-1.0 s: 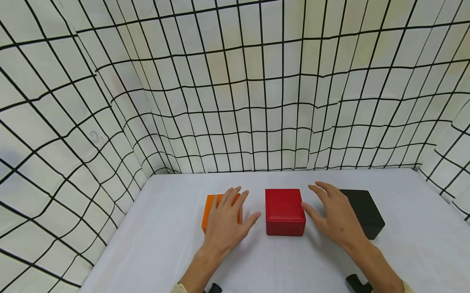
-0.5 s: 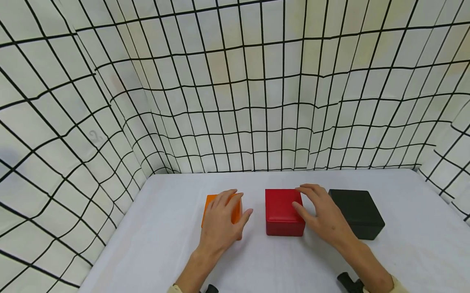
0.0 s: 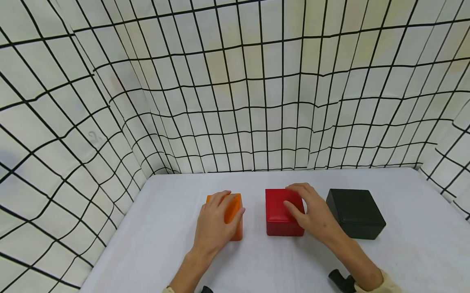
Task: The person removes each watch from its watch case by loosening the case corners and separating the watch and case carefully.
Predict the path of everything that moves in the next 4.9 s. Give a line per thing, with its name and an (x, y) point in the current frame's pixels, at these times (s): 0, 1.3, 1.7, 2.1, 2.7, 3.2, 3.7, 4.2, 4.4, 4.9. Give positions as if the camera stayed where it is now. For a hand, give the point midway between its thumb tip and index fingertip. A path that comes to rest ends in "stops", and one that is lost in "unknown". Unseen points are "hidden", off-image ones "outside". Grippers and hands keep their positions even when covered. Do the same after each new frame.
left hand: (232, 202) (216, 207) (213, 209) (210, 210) (208, 210) (206, 211) (207, 213) (206, 217) stops
right hand: (277, 196) (257, 201) (251, 201) (247, 202) (241, 202) (236, 205) (230, 206) (225, 208) (224, 209) (221, 212)

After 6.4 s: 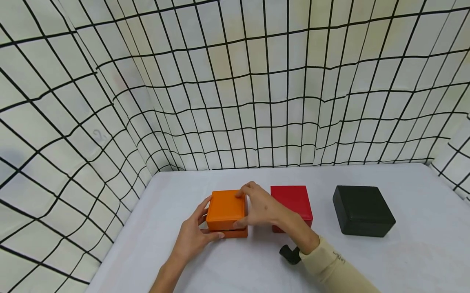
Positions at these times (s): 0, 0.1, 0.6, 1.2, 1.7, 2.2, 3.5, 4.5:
right hand: (226, 210) (226, 209) (225, 206) (225, 201) (225, 196) (225, 192) (226, 185) (227, 183)

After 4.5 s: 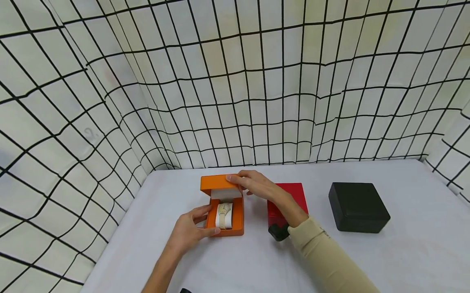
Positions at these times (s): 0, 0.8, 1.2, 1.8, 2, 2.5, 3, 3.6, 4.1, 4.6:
right hand: (223, 181) (220, 177) (221, 174) (222, 172) (223, 172) (226, 174) (228, 181) (224, 193) (216, 200) (213, 206)

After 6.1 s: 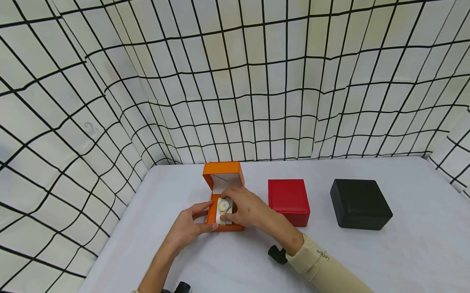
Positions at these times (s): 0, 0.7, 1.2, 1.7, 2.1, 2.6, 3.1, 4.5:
left hand: (207, 212) (208, 212) (207, 212) (202, 211) (202, 197) (206, 197) stops
right hand: (212, 209) (212, 207) (211, 208) (208, 202) (209, 200) (209, 202) (210, 199) (205, 205)

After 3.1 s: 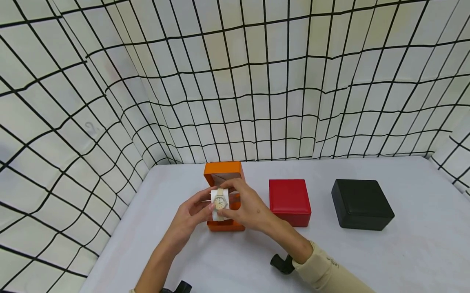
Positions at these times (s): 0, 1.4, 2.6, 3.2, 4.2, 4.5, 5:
right hand: (211, 199) (206, 205) (207, 208) (207, 209) (210, 204) stops

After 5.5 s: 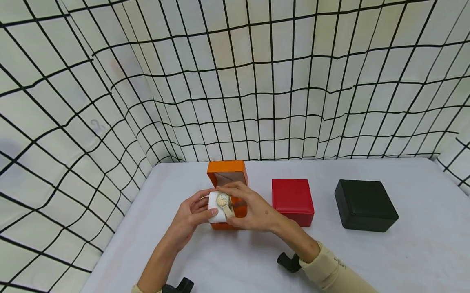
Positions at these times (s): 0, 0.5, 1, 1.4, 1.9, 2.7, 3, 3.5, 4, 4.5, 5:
cream wristwatch: (224, 203) (227, 200) (229, 197) (234, 194) (237, 195) (235, 204) (234, 208) (231, 217) (227, 224) (225, 233) (224, 242)
right hand: (212, 203) (214, 196) (216, 191) (222, 186) (224, 186) (223, 195) (222, 199) (220, 208) (217, 215) (215, 225) (214, 234)

